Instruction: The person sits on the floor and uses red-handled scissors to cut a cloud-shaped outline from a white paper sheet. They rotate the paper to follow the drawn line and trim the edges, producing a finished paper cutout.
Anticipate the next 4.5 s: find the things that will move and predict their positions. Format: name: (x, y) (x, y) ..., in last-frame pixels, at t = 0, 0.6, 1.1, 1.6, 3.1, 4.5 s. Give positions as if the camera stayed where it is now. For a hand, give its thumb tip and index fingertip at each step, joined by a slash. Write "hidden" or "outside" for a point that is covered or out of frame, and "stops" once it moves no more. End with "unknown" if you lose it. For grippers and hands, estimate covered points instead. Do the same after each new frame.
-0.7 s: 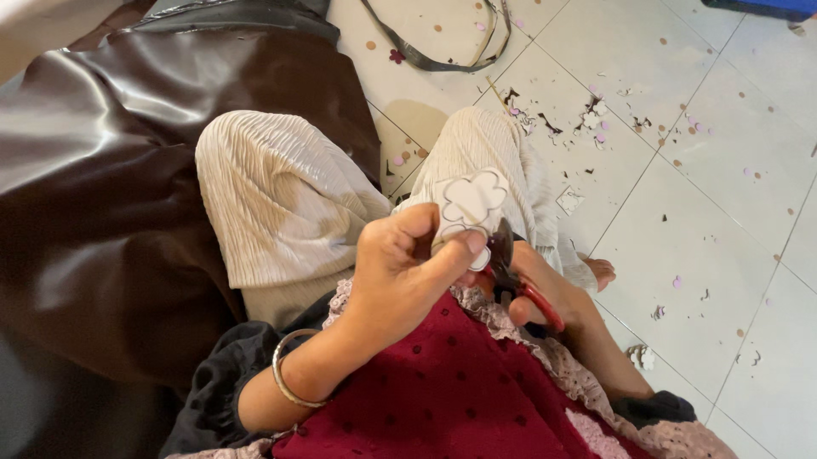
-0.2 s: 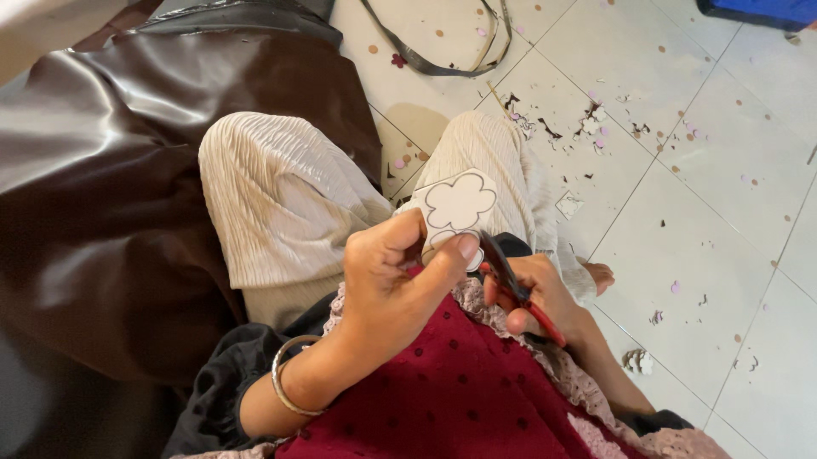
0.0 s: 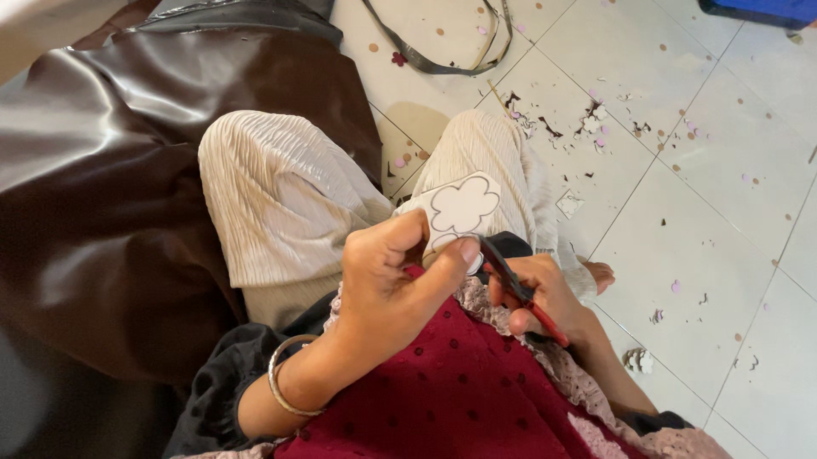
red-handled scissors: (517, 288) (520, 284) (524, 283) (526, 284) (538, 290) (550, 228)
white paper with cloud outlines: (460, 215) (468, 219) (469, 221) (471, 225) (478, 244) (460, 240)
left hand: (469, 241)/(434, 263) (470, 249)/(413, 271) (465, 250)/(414, 267) (460, 254)/(422, 264) (457, 275)/(411, 276) (462, 231)/(473, 221)
right hand: (525, 330)/(503, 301) (526, 328)/(520, 302) (522, 326)/(527, 299) (524, 332)/(533, 299) (539, 345)/(540, 304) (496, 250)/(514, 246)

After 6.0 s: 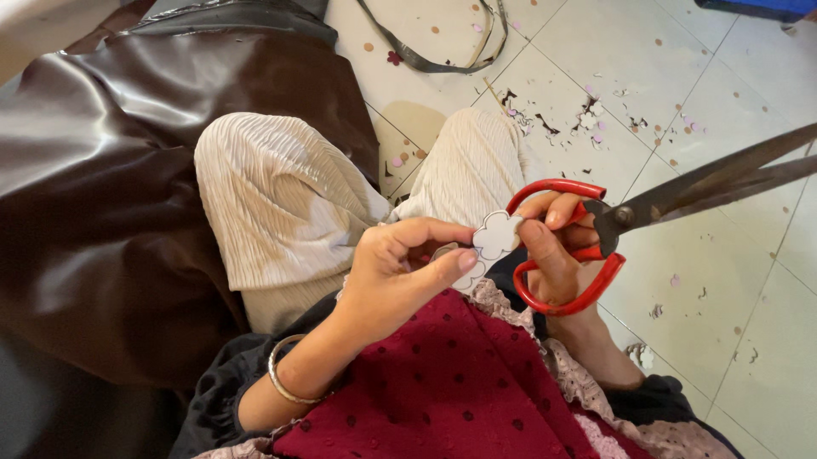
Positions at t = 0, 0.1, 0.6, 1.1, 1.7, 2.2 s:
red-handled scissors: (613, 219) (613, 218) (557, 223) (527, 271) (542, 275) (547, 277)
white paper with cloud outlines: (486, 245) (486, 245) (456, 204) (455, 199) (467, 214) (470, 221)
left hand: (468, 256)/(472, 240) (464, 249)/(471, 238) (435, 217)/(437, 199) (439, 219)/(438, 194) (441, 232)/(447, 203) (443, 236)/(450, 205)
right hand: (528, 228)/(555, 221) (528, 227)/(554, 220) (526, 255)/(517, 238) (505, 303)/(521, 285) (527, 321)/(536, 283) (531, 324)/(540, 287)

